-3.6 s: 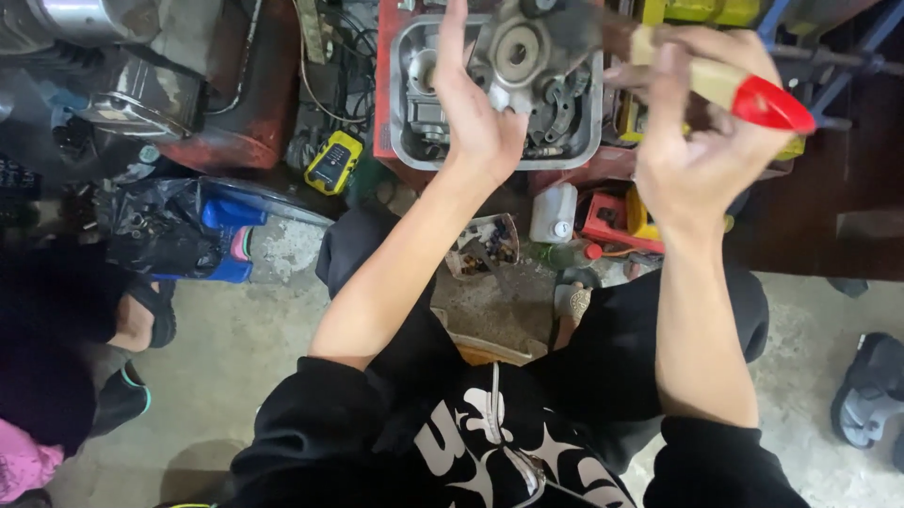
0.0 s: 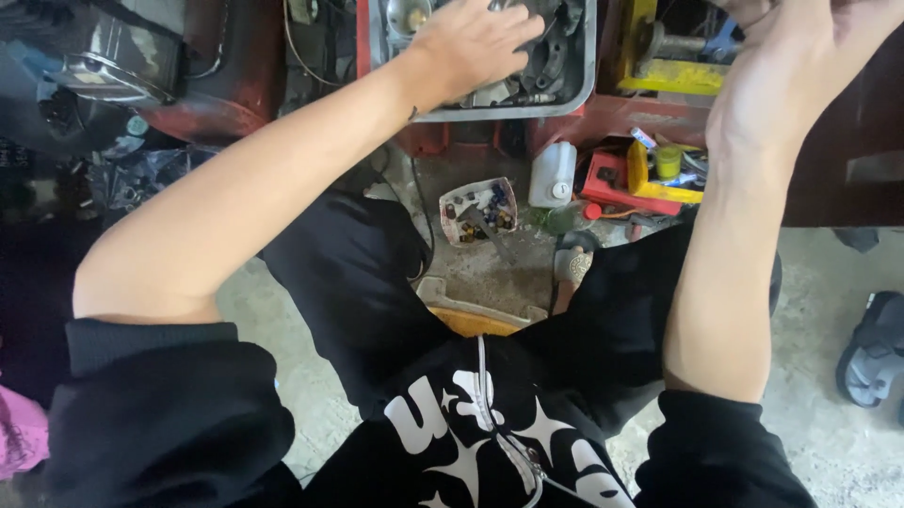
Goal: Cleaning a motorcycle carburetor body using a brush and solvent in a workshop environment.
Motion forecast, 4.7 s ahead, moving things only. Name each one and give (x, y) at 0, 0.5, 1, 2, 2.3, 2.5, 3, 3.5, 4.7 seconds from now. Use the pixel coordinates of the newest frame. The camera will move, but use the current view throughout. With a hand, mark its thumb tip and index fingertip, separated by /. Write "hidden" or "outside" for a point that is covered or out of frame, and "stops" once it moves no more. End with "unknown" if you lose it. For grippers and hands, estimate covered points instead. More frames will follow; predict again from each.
paintbrush with red-tipped wooden handle: hidden hidden outside outside outside outside (573, 18) outside outside
round grey metal plate with centre hole: (511, 20) (508, 8) outside outside outside outside outside outside outside
left hand: (478, 53)/(501, 60) (470, 109)/(528, 14) outside outside outside outside outside outside outside

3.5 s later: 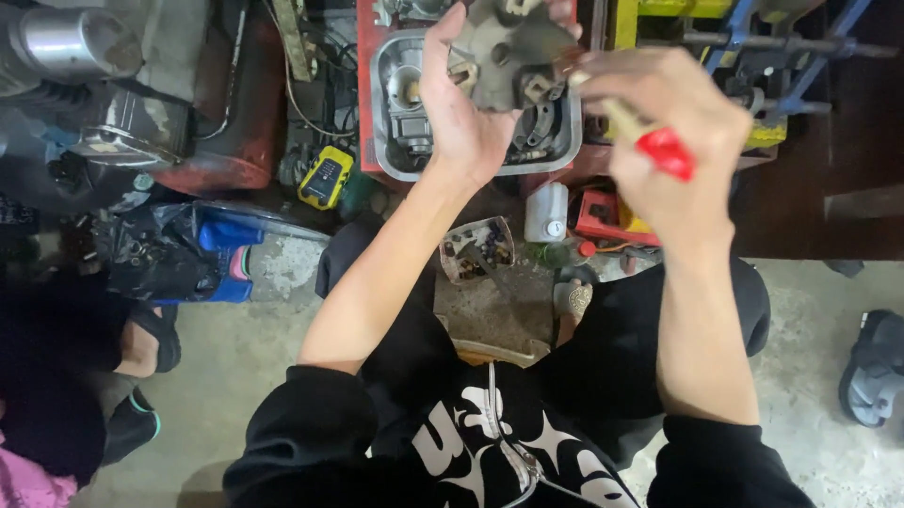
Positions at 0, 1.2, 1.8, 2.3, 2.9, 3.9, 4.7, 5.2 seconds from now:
paintbrush with red-tipped wooden handle: (610, 107) (645, 88) (579, 121) (552, 167) (628, 139) (621, 109) (658, 106) (663, 121)
round grey metal plate with centre hole: (504, 54) (512, 56) (504, 47) (493, 52) (506, 58) (496, 56) (512, 61) (522, 63)
left hand: (459, 19)/(524, 9) (462, 20)/(505, 15) (448, 12)/outside (440, 24)/(510, 3) (455, 19)/(530, 15) (445, 14)/outside (462, 30)/(531, 22) (477, 43)/(502, 11)
right hand: (610, 83)/(584, 98) (616, 74)/(621, 68) (584, 105)/(568, 108) (533, 150)/(520, 153) (610, 117)/(586, 129) (599, 101)/(590, 98) (633, 86)/(618, 87) (647, 89)/(625, 101)

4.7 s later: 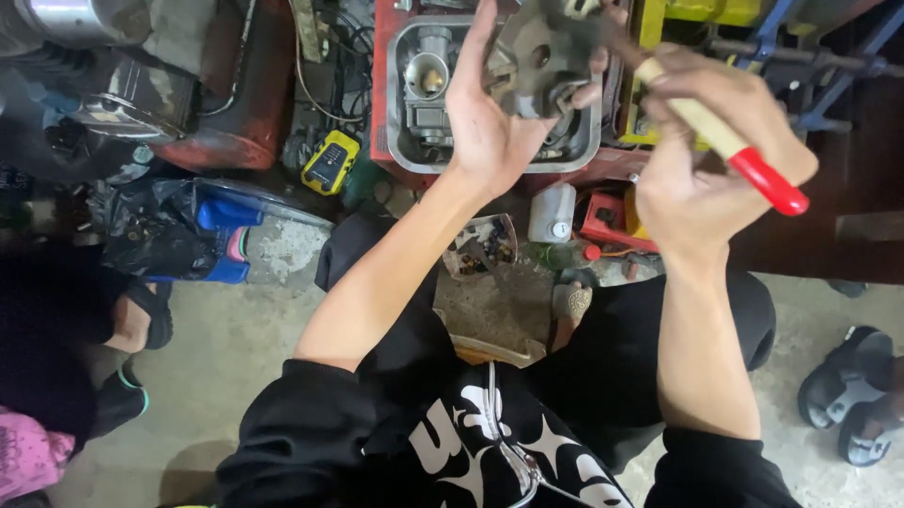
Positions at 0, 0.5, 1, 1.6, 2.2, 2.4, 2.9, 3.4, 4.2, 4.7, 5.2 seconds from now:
paintbrush with red-tipped wooden handle: (692, 113) (697, 129) (657, 141) (783, 90) (674, 63) (700, 63) (698, 67) (683, 103) (710, 73) (693, 102) (701, 75)
round grey metal plate with centre hole: (541, 56) (547, 58) (545, 60) (521, 56) (525, 47) (529, 46) (520, 53) (524, 47) (522, 50) (540, 64) (529, 66)
left hand: (490, 19)/(564, 16) (502, 34)/(531, 2) (501, 16)/(573, 4) (508, 24)/(487, 3) (481, 32)/(499, 7) (484, 35)/(489, 2) (487, 30)/(490, 33) (484, 23)/(495, 15) (492, 27)/(500, 13) (514, 32)/(524, 32) (504, 38)/(508, 29)
right hand: (666, 91)/(651, 91) (682, 95)/(658, 106) (649, 100)/(625, 107) (735, 79)/(779, 65) (624, 50)/(648, 35) (636, 49)/(656, 33) (645, 51)/(674, 31) (631, 80)/(647, 74) (658, 55)/(667, 47) (657, 84)/(651, 74) (675, 65)/(676, 49)

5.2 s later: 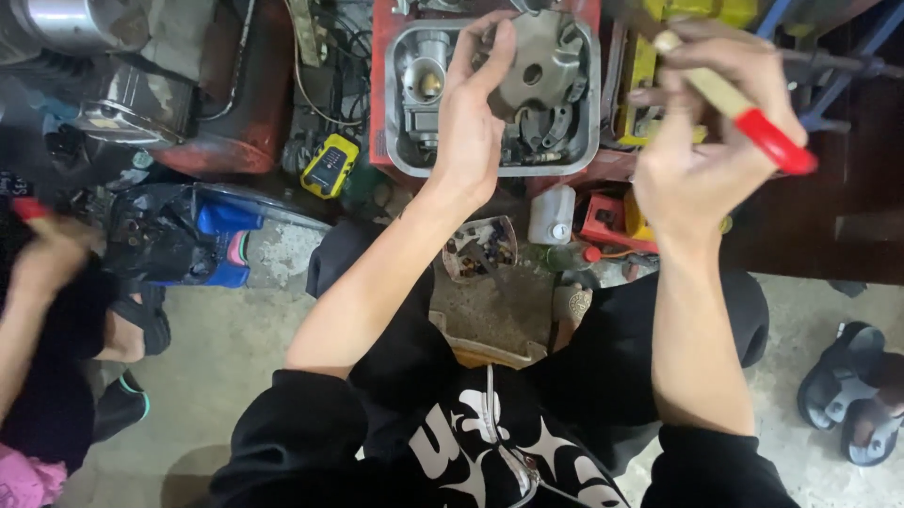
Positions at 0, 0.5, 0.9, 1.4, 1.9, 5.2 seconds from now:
paintbrush with red-tipped wooden handle: (706, 82) (682, 87) (665, 98) (664, 119) (621, 125) hidden
left hand: (507, 45)/(512, 36) (500, 41)/(509, 27) (483, 38)/(499, 6) (479, 48)/(515, 16) (476, 56)/(499, 35) unknown
right hand: (680, 71)/(681, 56) (655, 67)/(668, 60) (639, 93)/(623, 84) (639, 88)/(622, 94) (620, 96)/(595, 108) unknown

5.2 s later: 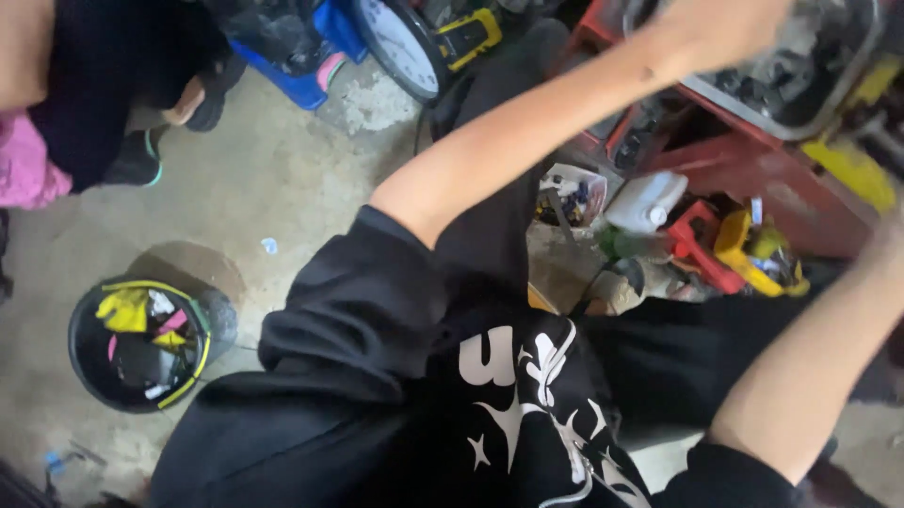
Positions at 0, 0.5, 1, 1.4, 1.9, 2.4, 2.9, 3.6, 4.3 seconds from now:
paintbrush with red-tipped wooden handle: hidden outside (888, 160) outside outside outside outside outside outside

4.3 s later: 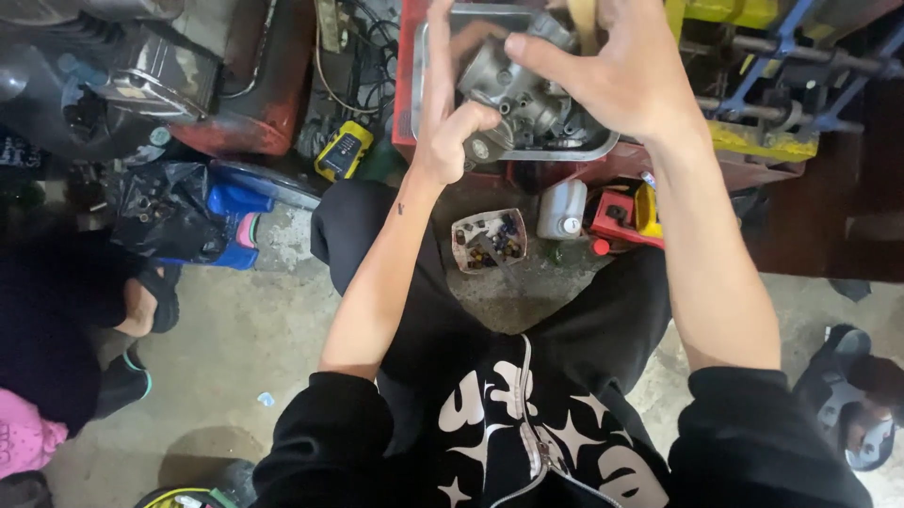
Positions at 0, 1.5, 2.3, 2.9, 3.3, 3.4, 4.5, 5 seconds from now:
paintbrush with red-tipped wooden handle: (582, 20) (653, 93) (564, 156) (597, 171) (582, 181) (618, 167) (600, 207) (598, 217)
silver carburetor body: (508, 87) (491, 66) (495, 74) (500, 78) (499, 84) (503, 87) (495, 78) (496, 81)
left hand: (489, 113)/outside (458, 32)/(493, 31) (469, 34)/(496, 46) (485, 66)/(460, 24) (482, 69)/(469, 34) (486, 77)/(456, 39) (494, 96)/(480, 36) (492, 106)/(476, 25)
right hand: (519, 45)/outside (589, 77)/(597, 74) (510, 163)/(511, 139) (526, 168)/(539, 149) (523, 177)/(523, 164) (543, 161)/(554, 147) (582, 197)/(542, 182) (541, 174)/(545, 179)

